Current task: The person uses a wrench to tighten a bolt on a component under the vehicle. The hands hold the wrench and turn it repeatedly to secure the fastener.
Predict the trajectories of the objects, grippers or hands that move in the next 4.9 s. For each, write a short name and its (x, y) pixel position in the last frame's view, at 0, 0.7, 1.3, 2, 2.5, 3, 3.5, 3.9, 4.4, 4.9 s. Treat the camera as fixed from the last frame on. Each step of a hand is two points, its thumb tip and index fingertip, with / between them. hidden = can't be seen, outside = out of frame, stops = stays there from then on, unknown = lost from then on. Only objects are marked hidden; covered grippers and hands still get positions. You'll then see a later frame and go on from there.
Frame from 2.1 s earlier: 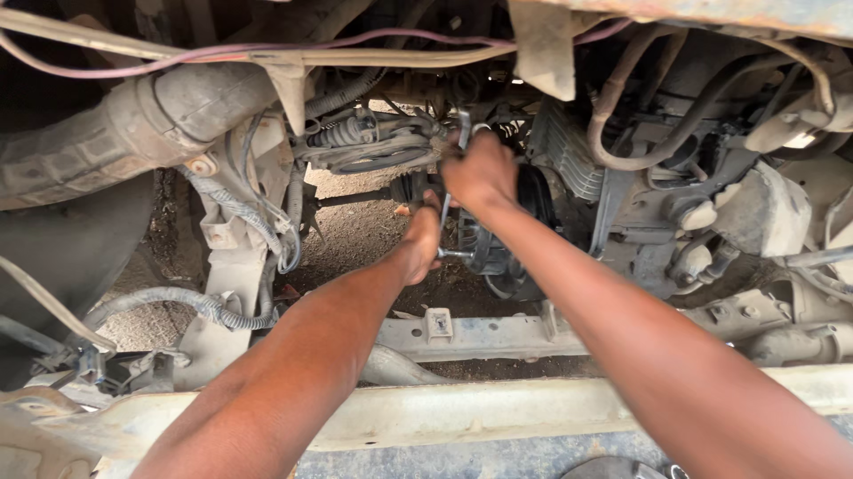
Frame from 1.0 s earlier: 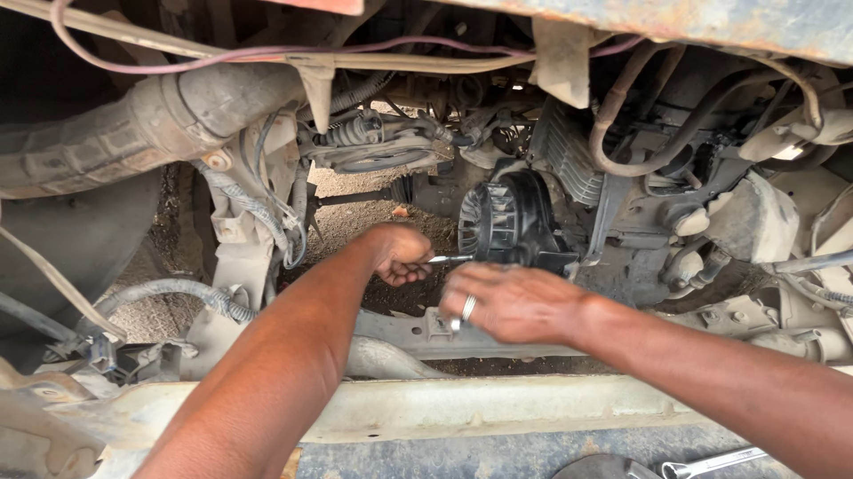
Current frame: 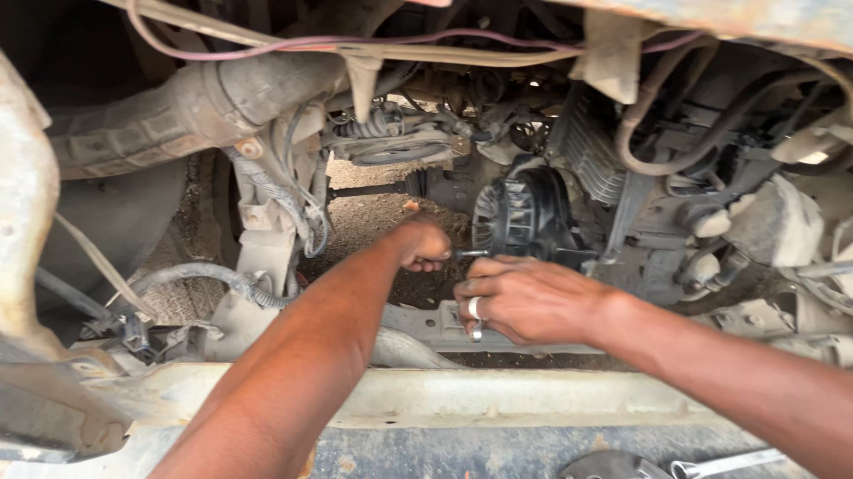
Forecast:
silver ring wrench: (464, 295) (470, 186) (459, 295) (464, 185) (462, 285) (461, 184) (461, 282) (470, 187) (461, 205) (481, 195)
left hand: (449, 252)/(444, 258) (450, 247)/(447, 257) (436, 261)/(435, 253) (441, 253)/(447, 239) (446, 263)/(444, 244) (426, 256)/(439, 242) (445, 267)/(436, 252) (445, 255)/(442, 264) (444, 258)/(448, 231) (440, 259)/(440, 254)
right hand: (472, 305)/(460, 309) (472, 132)/(466, 161) (465, 315)/(442, 312) (462, 139)/(465, 161) (489, 321)/(471, 301) (460, 132)/(461, 159) (479, 320)/(468, 301) (469, 140)/(467, 159) (459, 196)/(466, 226) (478, 160)/(475, 184)

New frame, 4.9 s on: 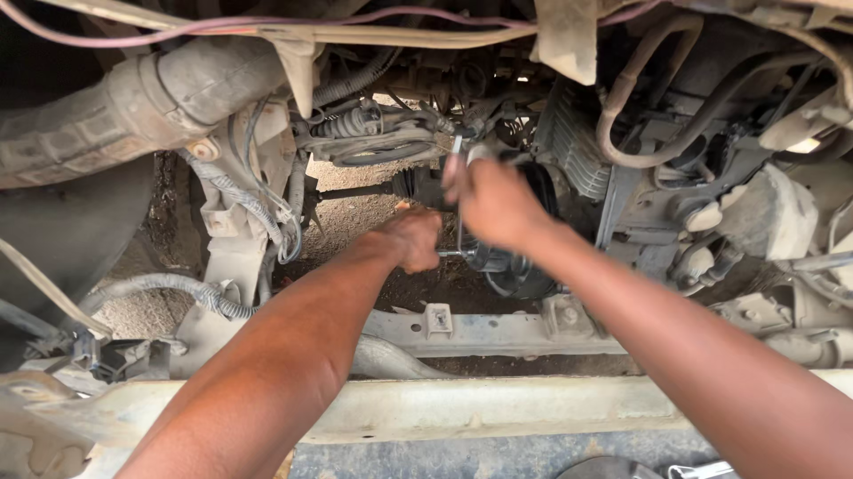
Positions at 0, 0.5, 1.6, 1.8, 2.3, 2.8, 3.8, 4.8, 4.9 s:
silver ring wrench: (460, 196) (457, 185) (457, 215) (446, 185) (439, 289) (450, 185) (434, 285) (437, 201) (436, 219)
left hand: (421, 261)/(422, 256) (433, 261)/(426, 262) (413, 260)/(418, 254) (420, 261)/(418, 258) (417, 265)/(419, 248) (420, 258)/(419, 246) (421, 268)/(422, 247) (434, 264)/(427, 229) (428, 265)/(433, 233)
right hand: (454, 158)/(453, 184) (464, 137)/(467, 155) (454, 204)/(448, 215) (446, 142)/(448, 152) (455, 305)/(445, 308) (451, 139)/(451, 156) (455, 297)/(448, 301) (429, 168)/(437, 195) (435, 210)/(452, 230)

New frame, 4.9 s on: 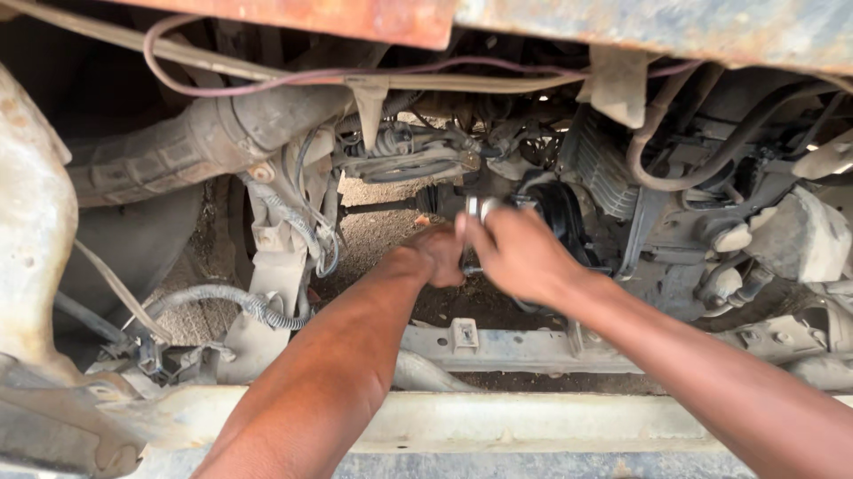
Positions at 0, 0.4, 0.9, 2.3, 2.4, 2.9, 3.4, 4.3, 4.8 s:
silver ring wrench: (468, 236) (465, 312) (479, 201) (483, 326) (477, 323) (468, 208) (470, 313) (475, 209) (467, 286)
left hand: (457, 281)/(463, 249) (449, 286)/(450, 269) (463, 283)/(452, 267) (456, 277)/(451, 284) (453, 279)/(446, 285) (447, 274)/(449, 264) (446, 284)/(447, 264) (447, 274)/(446, 259) (448, 283)/(449, 257)
right hand: (470, 229)/(485, 248) (480, 344)/(468, 328) (479, 158)/(474, 165) (508, 348)/(481, 354) (495, 354)/(478, 345) (462, 157)/(460, 188) (484, 331)/(462, 327) (478, 169)/(474, 190) (487, 288)/(471, 301)

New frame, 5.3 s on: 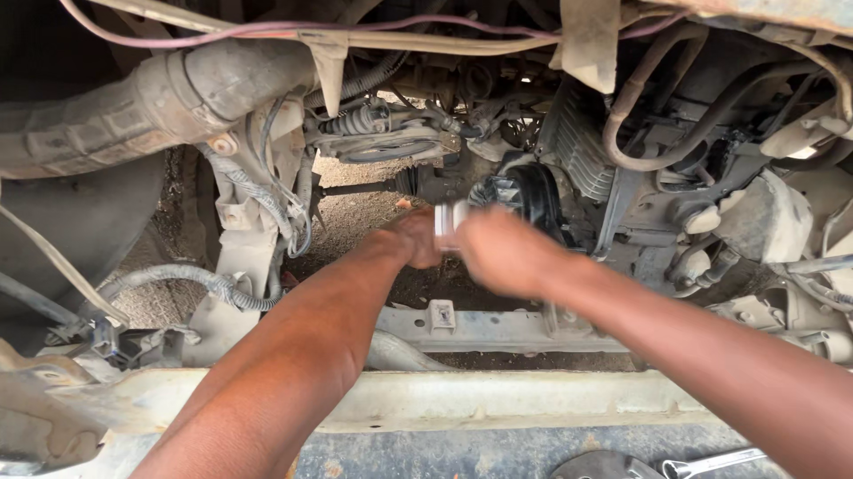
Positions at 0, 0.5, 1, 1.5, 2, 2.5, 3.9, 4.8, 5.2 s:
silver ring wrench: (441, 229) (451, 192) (470, 211) (441, 185) (450, 249) (446, 304) (445, 207) stops
left hand: (431, 257)/(432, 244) (429, 259)/(428, 242) (431, 264)/(426, 248) (432, 264)/(425, 257) (438, 263)/(432, 254) (426, 254)/(432, 250) (438, 267)/(418, 253) (430, 260)/(422, 253) (434, 238)/(436, 263)
right hand: (468, 242)/(461, 249) (454, 162)/(451, 176) (461, 166)/(463, 191) (421, 126)/(444, 163) (437, 263)/(450, 268) (450, 356)/(452, 341) (440, 176)/(442, 180) (444, 194)/(437, 168) (448, 203)/(440, 174)

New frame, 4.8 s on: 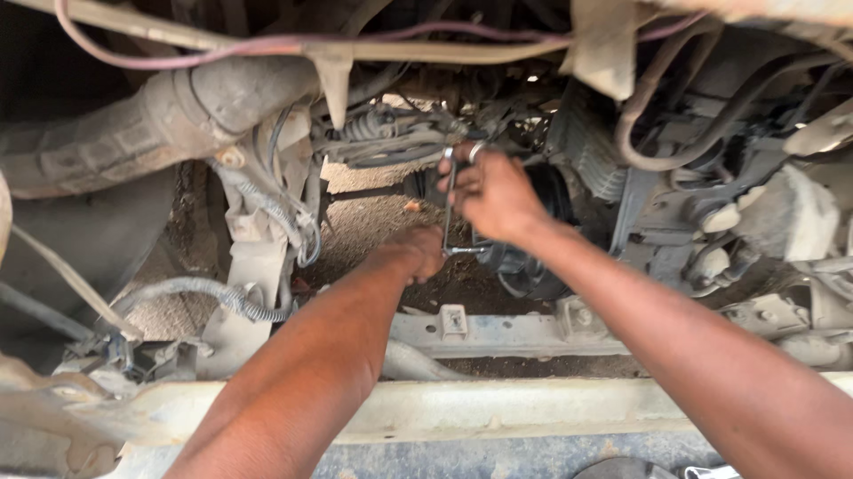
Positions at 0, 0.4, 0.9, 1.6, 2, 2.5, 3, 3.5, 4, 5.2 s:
silver ring wrench: (449, 201) (453, 206) (450, 203) (454, 220) (457, 235) (449, 271) (445, 294) (439, 284) (438, 282) (455, 187)
long silver bolt: (465, 250) (467, 251) (470, 251) (473, 241) (479, 239) (471, 242) (469, 245) (458, 242) hidden (471, 247)
left hand: (443, 261)/(435, 253) (447, 239)/(449, 264) (448, 192)/(463, 265) (463, 234)/(467, 243) (464, 239)/(459, 243) (462, 272)/(464, 266) (452, 281)/(445, 275) (454, 239)/(451, 250) (448, 268)/(445, 268) (441, 254)/(429, 238)
right hand: (458, 193)/(450, 167) (462, 203)/(453, 173) (460, 202)/(450, 169) (514, 253)/(504, 219) (520, 250)/(500, 215) (526, 252)/(518, 214) (528, 251)/(522, 215) (493, 266)/(465, 242) (443, 315)/(442, 297) (455, 162)/(452, 167)

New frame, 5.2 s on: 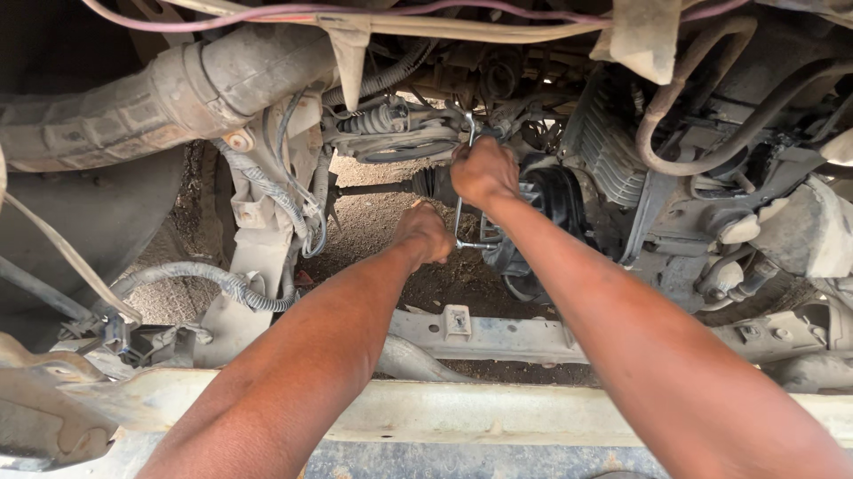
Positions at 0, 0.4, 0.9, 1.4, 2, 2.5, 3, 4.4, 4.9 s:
silver ring wrench: (462, 182) (463, 188) (465, 192) (466, 200) (468, 218) (450, 277) (449, 265) (489, 189) (459, 184)
long silver bolt: (477, 245) (476, 239) (475, 235) (479, 227) (486, 225) (472, 228) hidden (474, 240) (472, 243)
left hand: (445, 251)/(434, 234) (452, 238)/(444, 249) (459, 171)/(451, 221) (477, 208)/(471, 211) (473, 224)/(475, 224) (454, 267)/(448, 261) (466, 238)/(462, 247) (436, 249)/(433, 243) (440, 249)/(443, 231)
right hand: (464, 156)/(460, 162) (466, 170)/(463, 177) (474, 203)/(461, 186) (530, 274)/(523, 202) (530, 259)/(537, 222) (532, 251)/(525, 208) (492, 277)/(478, 261) (484, 164)/(496, 195) (464, 152)/(471, 165)

